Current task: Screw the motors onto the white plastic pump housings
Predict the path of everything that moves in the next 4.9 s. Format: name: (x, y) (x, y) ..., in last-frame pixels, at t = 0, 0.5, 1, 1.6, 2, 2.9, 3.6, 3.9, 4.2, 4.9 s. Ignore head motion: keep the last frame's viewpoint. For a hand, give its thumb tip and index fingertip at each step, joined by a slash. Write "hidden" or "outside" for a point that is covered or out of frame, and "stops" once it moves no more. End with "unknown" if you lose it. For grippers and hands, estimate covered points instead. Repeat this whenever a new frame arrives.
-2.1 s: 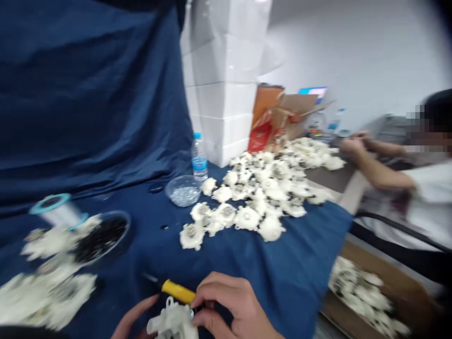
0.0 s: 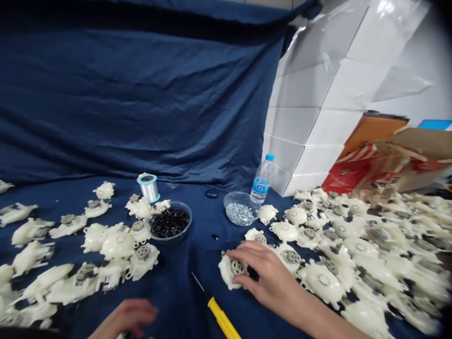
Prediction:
white plastic pump housing: (233, 269) (263, 258) stops
white plastic pump housing: hidden hidden hidden (138, 287) (142, 302) (144, 302) (162, 318) (170, 323) stops
yellow-handled screwdriver: (218, 313) (218, 313) (211, 212) (191, 201) (196, 246) (200, 257) (203, 270) (208, 282) (205, 291) (204, 283)
right hand: (233, 277)/(224, 258) (200, 317)/(196, 270) (193, 218)/(194, 220) (172, 205)/(174, 210) (164, 257)/(162, 263) (161, 279)/(169, 275) (172, 291)/(181, 285) (177, 294)/(182, 296) (181, 293)/(186, 301) (179, 286)/(190, 296)

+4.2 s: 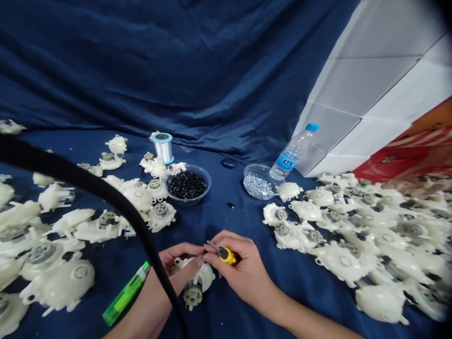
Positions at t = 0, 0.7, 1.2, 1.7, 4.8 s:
white plastic pump housing: (196, 281) (194, 278) (193, 277) (187, 278) hidden
yellow-handled screwdriver: (225, 254) (224, 246) (232, 238) (270, 175) hidden
left hand: (205, 254)/(205, 252) (208, 253)/(207, 245) (204, 253)/(202, 247) (200, 253)/(196, 244) unknown
right hand: (205, 254)/(210, 262) (203, 247)/(213, 257) (215, 239)/(216, 235) (264, 176)/(267, 172) unknown

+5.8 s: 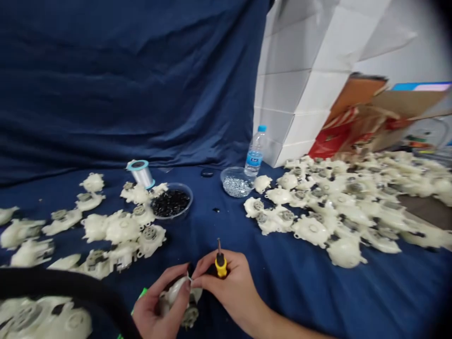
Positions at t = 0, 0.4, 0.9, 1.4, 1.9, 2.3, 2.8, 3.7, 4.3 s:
white plastic pump housing: (181, 299) (180, 300) (178, 297) (185, 291) (185, 296) (192, 296) (192, 301) (191, 287) (193, 292)
yellow-handled screwdriver: (221, 265) (223, 262) (221, 270) (217, 263) (216, 260) (215, 254) (213, 256) (230, 282) (235, 287)
small black plastic part: (190, 269) (190, 269) (190, 270) (191, 264) (188, 269) (186, 280) (177, 292) (175, 282) (179, 294)
small silver screw: (190, 280) (192, 279) (191, 279) hidden hidden hidden hidden (186, 281) (187, 290)
left hand: (188, 277)/(183, 268) (189, 276)/(187, 267) (189, 280)/(189, 270) (180, 276)/(187, 264) (189, 275)/(185, 259) (189, 277)/(193, 283) (186, 292)/(189, 288) (184, 278)/(191, 275) (186, 288)/(192, 282)
right hand: (188, 281)/(199, 275) (190, 282)/(201, 273) (191, 278)/(200, 277) (192, 274)/(191, 263) (191, 279)/(193, 270) (190, 285)/(197, 272) (198, 284)/(196, 258) (241, 279)/(228, 274) (244, 286)/(231, 279)

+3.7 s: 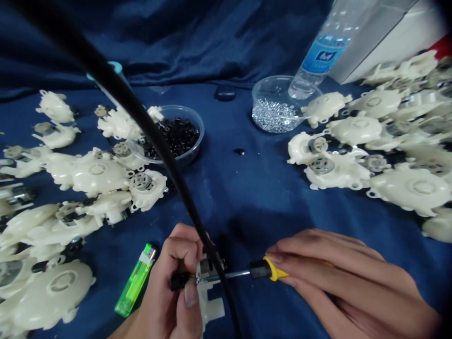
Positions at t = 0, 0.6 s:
yellow-handled screwdriver: (274, 269) (281, 276)
small black plastic part: (179, 281) (188, 300)
small silver screw: (201, 279) (203, 290)
left hand: (196, 277)/(208, 262) (201, 288)/(210, 274)
right hand: (289, 263)/(274, 263) (294, 273)/(278, 267)

